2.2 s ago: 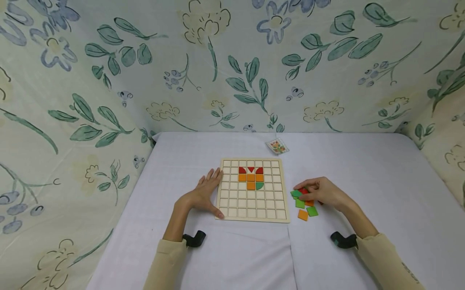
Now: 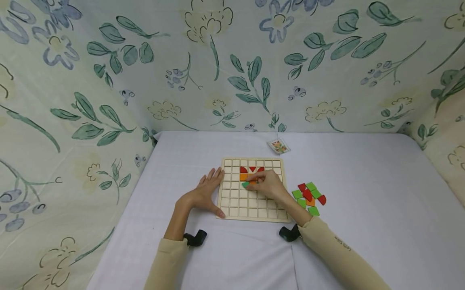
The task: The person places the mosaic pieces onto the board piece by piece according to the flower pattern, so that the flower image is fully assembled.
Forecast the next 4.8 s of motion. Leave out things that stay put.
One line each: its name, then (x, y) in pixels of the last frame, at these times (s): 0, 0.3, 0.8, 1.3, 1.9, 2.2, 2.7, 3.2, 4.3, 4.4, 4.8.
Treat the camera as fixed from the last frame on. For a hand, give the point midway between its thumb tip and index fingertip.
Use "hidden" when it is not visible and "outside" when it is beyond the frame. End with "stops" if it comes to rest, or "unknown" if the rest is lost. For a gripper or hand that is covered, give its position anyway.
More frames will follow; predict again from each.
right hand: (249, 185) (249, 186) (250, 186) (250, 186) (250, 185) (250, 185) (274, 180) (311, 182) (317, 184) (317, 183) (318, 180)

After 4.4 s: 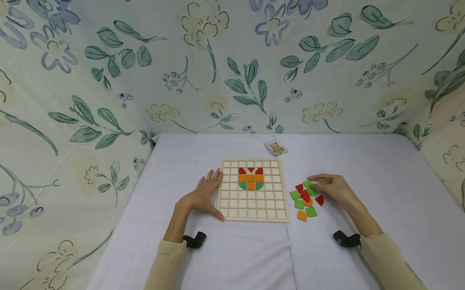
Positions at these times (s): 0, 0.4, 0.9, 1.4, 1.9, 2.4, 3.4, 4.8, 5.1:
green square tile: (308, 184) (308, 182) (309, 180) (308, 179) (307, 179) (306, 177) (254, 194) stops
right hand: (314, 184) (316, 181) (316, 180) (316, 180) (315, 180) (312, 179) (260, 196) (276, 188) (298, 188)

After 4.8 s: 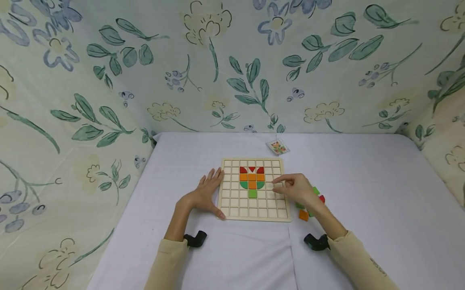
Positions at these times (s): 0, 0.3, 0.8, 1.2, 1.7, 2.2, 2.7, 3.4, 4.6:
right hand: (277, 188) (299, 188) (313, 195) (311, 197) (311, 196) (313, 191) (312, 193) (315, 192) (310, 193)

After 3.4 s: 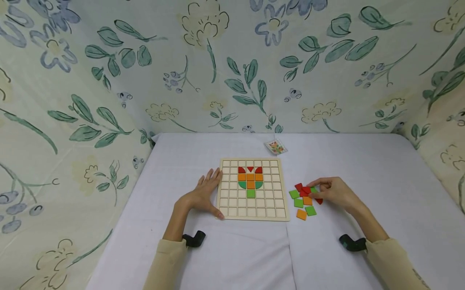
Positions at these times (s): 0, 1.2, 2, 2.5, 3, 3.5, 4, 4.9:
red quarter-circle tile: (306, 190) (302, 191) (294, 187) (266, 193) (261, 195) stops
right hand: (313, 191) (308, 193) (299, 189) (271, 194) (266, 196) (264, 196) (265, 195) (303, 187)

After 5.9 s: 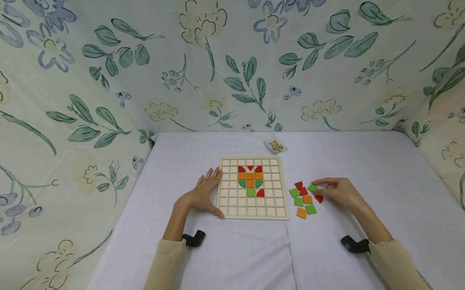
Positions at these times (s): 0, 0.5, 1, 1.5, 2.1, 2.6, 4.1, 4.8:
green square tile: (312, 188) (312, 186) (313, 185) (313, 185) (306, 183) (278, 189) (269, 193) (269, 192)
right hand: (318, 188) (319, 187) (320, 186) (320, 187) (313, 185) (284, 190) (276, 193) (308, 189)

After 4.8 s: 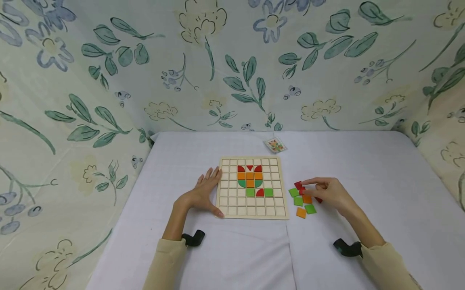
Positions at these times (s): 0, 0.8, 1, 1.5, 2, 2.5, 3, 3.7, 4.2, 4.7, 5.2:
red quarter-circle tile: (319, 200) (318, 198) (318, 198) (317, 195) (317, 196) (310, 193) (276, 197) (270, 201) stops
right hand: (307, 189) (323, 194) (325, 197) (322, 196) (322, 197) (314, 195) (279, 200) (273, 204) stops

